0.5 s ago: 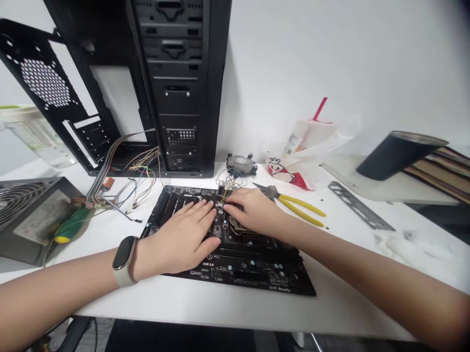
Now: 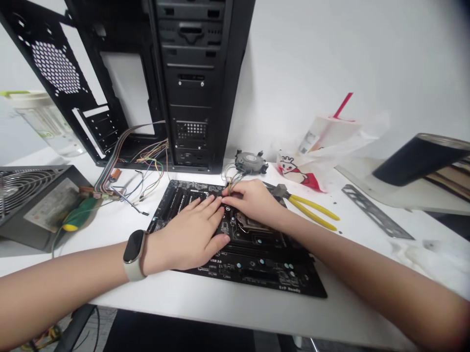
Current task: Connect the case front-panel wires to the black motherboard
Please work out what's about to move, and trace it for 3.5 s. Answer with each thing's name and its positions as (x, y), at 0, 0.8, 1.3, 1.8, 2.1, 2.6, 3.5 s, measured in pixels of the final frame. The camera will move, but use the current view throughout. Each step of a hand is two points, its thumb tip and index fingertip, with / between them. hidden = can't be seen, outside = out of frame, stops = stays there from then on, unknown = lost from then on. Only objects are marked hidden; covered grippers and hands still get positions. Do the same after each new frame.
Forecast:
thin CPU cooler fan cable: (234, 181) (240, 185) (240, 186) (258, 156) (268, 152) (260, 171) (260, 171)
right hand: (222, 199)/(221, 201) (224, 197)/(223, 198) (225, 189)/(226, 193) (241, 167)/(248, 173) (272, 162)/(276, 169) (265, 167)/(270, 135) (257, 173)/(250, 168)

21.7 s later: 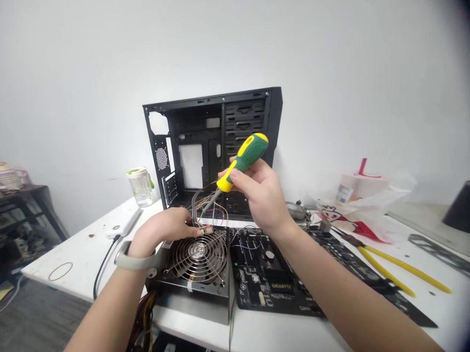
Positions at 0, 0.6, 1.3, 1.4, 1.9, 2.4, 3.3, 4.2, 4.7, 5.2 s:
green and yellow screwdriver: (236, 168) (292, 138) (225, 174) (210, 184) (183, 182) stops
multicolored front-panel wire bundle: (207, 215) (204, 193) (208, 197) (208, 184) stops
left hand: (197, 231)/(189, 231) (188, 183)/(187, 186) (199, 198)/(201, 206) (199, 208)/(201, 215) (188, 208)/(188, 216) (185, 216)/(182, 219) (185, 218)/(181, 220) (185, 218)/(178, 220) (185, 218)/(180, 220) (184, 217)/(181, 218)
right hand: (226, 170)/(230, 163) (276, 140)/(279, 137) (211, 184)/(217, 180) (200, 194)/(202, 189) (176, 190)/(179, 186) (174, 192)/(181, 191) (176, 192)/(182, 191) (180, 194)/(180, 190) (177, 195)/(182, 192) (177, 202)/(181, 197)

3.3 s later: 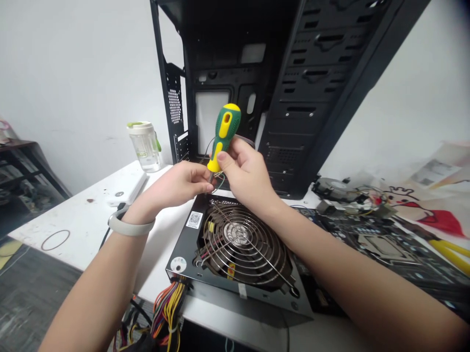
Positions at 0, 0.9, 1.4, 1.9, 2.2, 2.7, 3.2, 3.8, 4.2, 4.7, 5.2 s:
green and yellow screwdriver: (222, 143) (219, 143) (216, 141) (214, 140) (212, 140) (222, 142) (207, 141) (219, 144) (214, 143) (216, 142) (211, 139)
right hand: (211, 146)/(212, 148) (209, 153)/(210, 146) (204, 155)/(211, 151) (202, 165)/(211, 158) (204, 162)/(209, 155) (203, 164)/(212, 152) (195, 165)/(199, 158) (196, 165)/(206, 157) (198, 166)/(203, 158) (197, 165)/(202, 156) (201, 163)/(200, 154)

